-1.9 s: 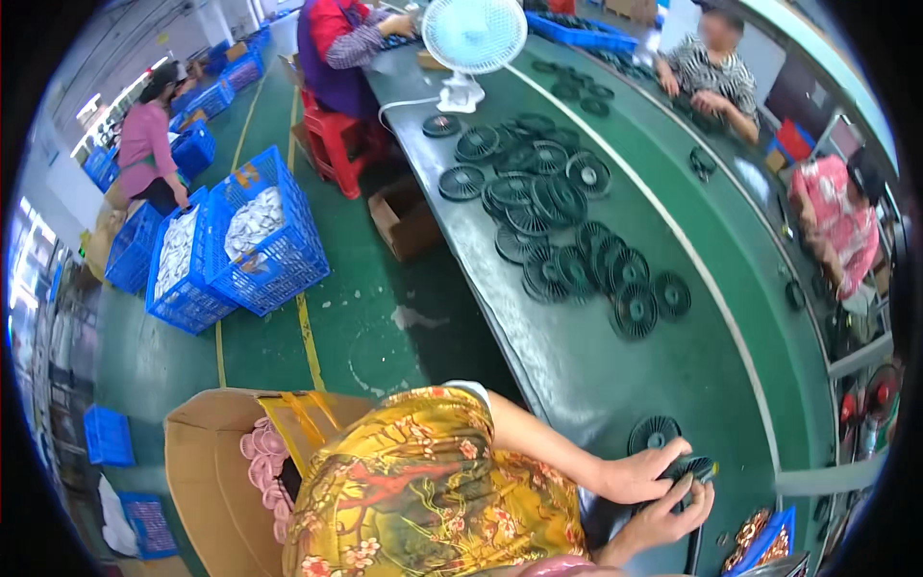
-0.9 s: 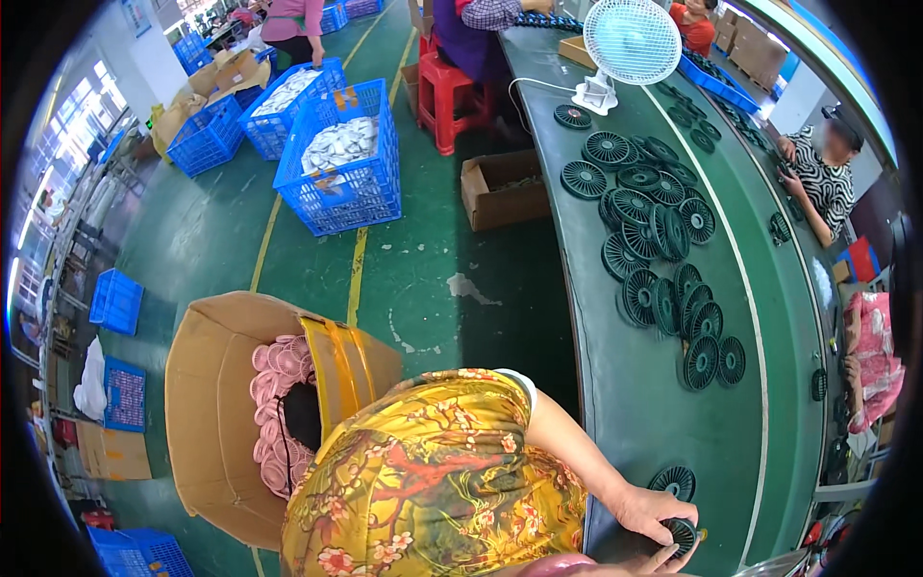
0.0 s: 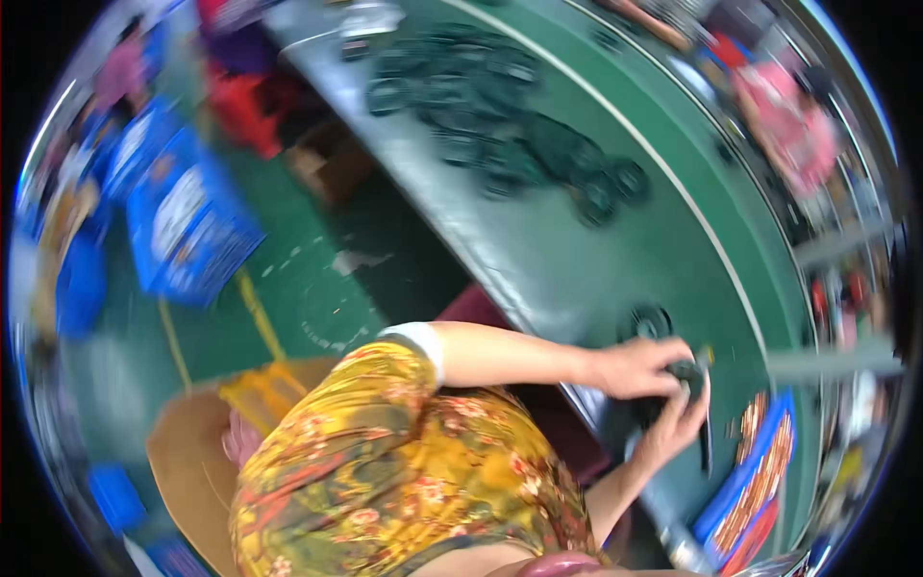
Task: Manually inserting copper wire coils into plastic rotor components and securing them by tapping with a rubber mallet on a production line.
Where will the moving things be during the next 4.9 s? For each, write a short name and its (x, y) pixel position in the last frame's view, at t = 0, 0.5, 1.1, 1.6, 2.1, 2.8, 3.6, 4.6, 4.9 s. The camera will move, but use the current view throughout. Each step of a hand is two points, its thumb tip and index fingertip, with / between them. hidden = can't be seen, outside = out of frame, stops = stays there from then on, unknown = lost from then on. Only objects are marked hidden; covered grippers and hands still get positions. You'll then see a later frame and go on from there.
dark green round spoked grille: (684, 379) (653, 396) (654, 400) (629, 428) (638, 320) (621, 313) stops
dark green round spoked grille: hidden hidden hidden hidden hidden (611, 188) (643, 370) (631, 344) (597, 265)
small copper ring: hidden (648, 405) (646, 408) (619, 428) hidden hidden hidden hidden hidden
small copper ring: hidden hidden hidden hidden hidden (737, 402) (630, 374) (613, 341) hidden
left hand: (675, 390)/(688, 363) (652, 379)/(659, 369) (633, 403)/(644, 379) (619, 431)/(644, 404) (613, 338)/(638, 314) (593, 193)/(601, 173) (615, 373)/(625, 349) (601, 337)/(622, 294) (571, 276)/(601, 254)
right hand: (683, 387)/(704, 373) (636, 411)/(650, 414) (630, 414)/(644, 415) (602, 438)/(628, 420) (729, 413)/(733, 422) (728, 407)/(730, 410) (619, 382)/(628, 386) (675, 400)/(695, 381) (745, 429)/(742, 440)

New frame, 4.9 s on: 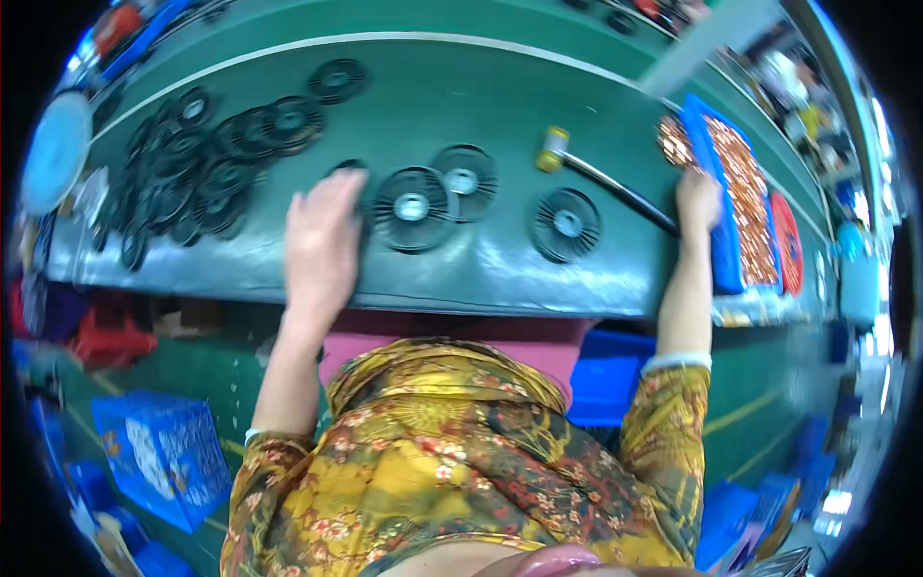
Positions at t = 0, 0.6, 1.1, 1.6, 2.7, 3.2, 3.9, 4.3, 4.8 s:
dark green round spoked grille: hidden (279, 125) (347, 146) (481, 216) (461, 243) (330, 178) stops
dark green round spoked grille: hidden hidden (270, 128) (270, 128) (270, 128) (270, 128) (325, 119) (494, 233) (515, 233)
small copper ring: hidden hidden (652, 170) (576, 212) (465, 247) hidden hidden hidden hidden
small copper ring: hidden hidden hidden hidden hidden hidden (567, 201) (509, 241) (519, 243)
left hand: (356, 218)/(356, 174) (291, 124)/(288, 97) (351, 157)/(338, 131) (446, 196)/(469, 191) (443, 237)/(432, 192) (348, 203)/(342, 159) (315, 134)/(315, 128) (469, 219)/(476, 198) (498, 250)/(492, 203)
right hand: (688, 171)/(695, 181) (666, 178)/(676, 185) (654, 168)/(660, 169) (566, 229)/(579, 224) (536, 230)/(534, 192) (683, 177)/(689, 183) (553, 219)/(568, 208) (508, 261)/(514, 252) (513, 262)/(525, 226)

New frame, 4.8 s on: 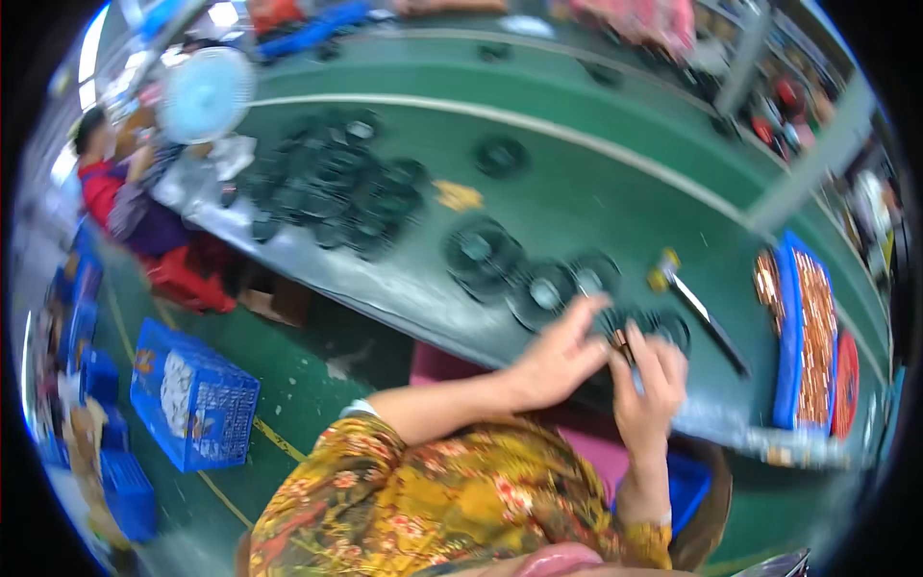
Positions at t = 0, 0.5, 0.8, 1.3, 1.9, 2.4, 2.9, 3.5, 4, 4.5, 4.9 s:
yellow-headed mallet: (698, 309) (698, 309) (696, 293) (805, 389) (720, 377) (690, 361) (739, 323) (708, 289) (647, 359) (573, 385) (696, 301)
dark green round spoked grille: (591, 278) (591, 278) (591, 278) (591, 278) (591, 278) (591, 278) (631, 296) (663, 267) stops
dark green round spoked grille: (665, 335) (665, 335) (665, 335) (665, 335) (665, 335) (665, 335) (766, 279) (665, 221) stops
dark green round spoked grille: (544, 294) (544, 294) (544, 294) (544, 294) (544, 294) (544, 294) (544, 294) (557, 322) (564, 327) (576, 317) (643, 295)
dark green round spoked grille: (477, 248) (477, 248) (477, 248) (477, 248) (477, 248) (477, 248) (477, 248) (477, 248) (477, 248) (468, 246) (573, 323)
dark green round spoked grille: (620, 335) (658, 377) (706, 406) (704, 350) stops
left hand: (604, 345)/(608, 305) (649, 406)/(668, 364) (685, 421)/(708, 420) (700, 380)/(725, 331) (674, 367)/(716, 285) (622, 332)/(672, 243) (628, 326)/(665, 238) (546, 348)/(591, 259) (551, 364)/(585, 262) (476, 286)/(483, 199) (579, 360)/(599, 304)
right hand: (612, 358)/(630, 330) (707, 356)/(713, 331) (715, 328)/(722, 320) (779, 440)/(779, 417) (721, 421)/(730, 396) (694, 411)/(703, 380) (719, 391)/(727, 358) (720, 358)/(716, 325) (671, 417)/(668, 380) (621, 416)/(616, 385) (699, 373)/(692, 339)

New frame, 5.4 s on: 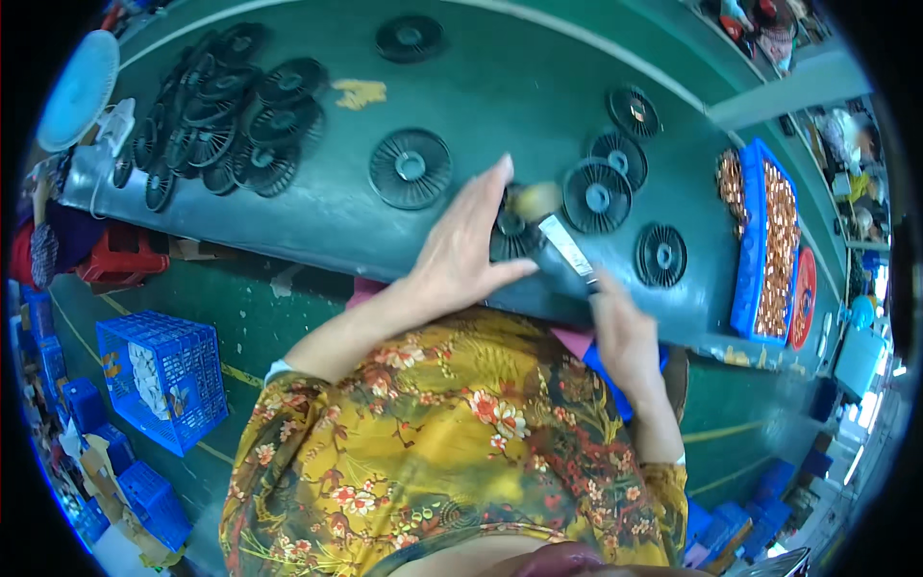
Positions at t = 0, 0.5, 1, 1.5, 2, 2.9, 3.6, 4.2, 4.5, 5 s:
yellow-headed mallet: (568, 248) (574, 209) (644, 230) (614, 51) (634, 135) stops
dark green round spoked grille: (635, 111) (635, 111) (635, 111) (652, 32) hidden hidden hidden hidden hidden hidden
dark green round spoked grille: (410, 167) (436, 186) (473, 212) outside outside stops
dark green round spoked grille: (516, 224) (550, 169) (550, 169) (591, 11) hidden hidden hidden hidden hidden hidden
dark green round spoked grille: (660, 254) (660, 254) (660, 254) (652, 58) (670, 25) (670, 25) (670, 25) (670, 25) (670, 25) hidden
dark green round spoked grille: (410, 39) (410, 39) (410, 39) (410, 39) (410, 39) (410, 39) (410, 39) (410, 39) (408, 41) (428, 63)
handful of copper rings: hidden hidden hidden hidden (784, 234) (769, 260) (735, 194) (717, 189) stops
small copper ring: hidden hidden hidden hidden hidden hidden hidden hidden (702, 248) (634, 210)
left hand: (522, 263)/(496, 154) (459, 220)/(420, 121) (472, 264)/(495, 179) (576, 79)/(584, 44) (589, 23)/outside (776, 249)/(767, 229) (734, 172)/(725, 162) (621, 117)/(630, 95) (478, 71)/(471, 34) (437, 68)/(427, 50)
right hand: (600, 304)/(600, 273) (605, 275)/(599, 244) (638, 279)/(652, 273) (618, 89)/(635, 88) (730, 208)/(749, 206) (756, 249)/(767, 249) (720, 188)/(740, 177) (697, 224)/(701, 226) (686, 235)/(686, 243) (629, 215)/(638, 219)

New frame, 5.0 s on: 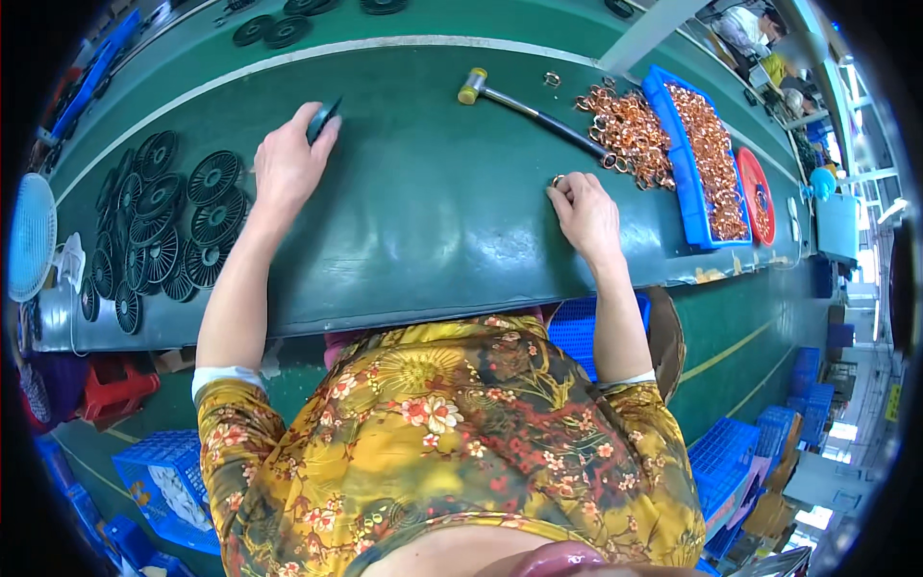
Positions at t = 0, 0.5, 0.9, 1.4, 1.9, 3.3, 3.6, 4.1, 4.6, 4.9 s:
dark green round spoked grille: (323, 121) (434, 210) (436, 210) (453, 246) (370, 185) stops
dark green round spoked grille: (215, 176) (215, 176) (215, 176) (215, 176) (215, 176) (457, 202) (462, 209) (455, 202) (450, 204) (445, 202)
small copper ring: (558, 182) (465, 218) (450, 217) (464, 254) hidden hidden hidden hidden hidden hidden
left hand: (332, 124)/(318, 110) (392, 186)/(421, 188) (430, 203)/(421, 176) (462, 262)/(461, 217) (329, 176)/(294, 140) (439, 185)/(437, 168) (437, 189)/(447, 172) (449, 208)/(434, 185) (444, 218)/(427, 199) (441, 221)/(422, 184)
right hand: (555, 189)/(565, 189) (469, 237)/(472, 227) (455, 236)/(456, 215) (506, 240)/(505, 209) (609, 157)/(626, 159) (474, 216)/(482, 211) (477, 221)/(492, 218) (464, 216)/(472, 210) (461, 218)/(468, 212) (455, 219)/(461, 210)

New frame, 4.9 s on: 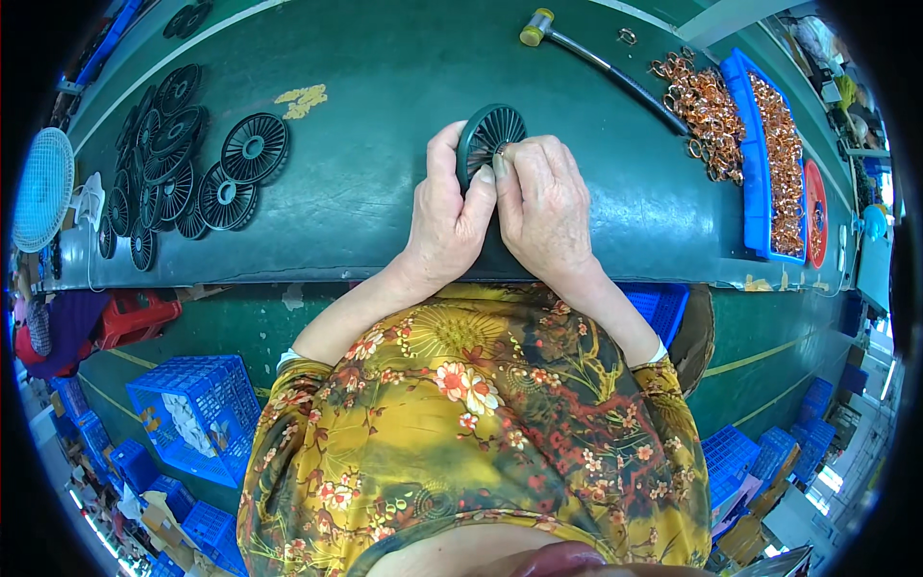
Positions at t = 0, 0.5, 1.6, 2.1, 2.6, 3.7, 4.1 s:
dark green round spoked grille: (490, 149) (503, 199) (476, 174) stops
dark green round spoked grille: (254, 147) (254, 147) (262, 147) (325, 122) (471, 149) (564, 205) (609, 153)
small copper ring: hidden hidden (630, 139) (551, 161) (482, 156) hidden hidden
left hand: (483, 169)/(467, 125) (499, 196)/(494, 146) (293, 158)/(233, 131) (304, 123)/(310, 113) (450, 153)/(443, 115) (546, 230)/(595, 229) (605, 185)/(623, 141)
right hand: (499, 169)/(507, 160) (507, 211)/(503, 174) (629, 144)/(634, 149) (542, 180)/(555, 168) (484, 181)/(487, 168) (689, 142)/(694, 148) (705, 137)/(711, 147)

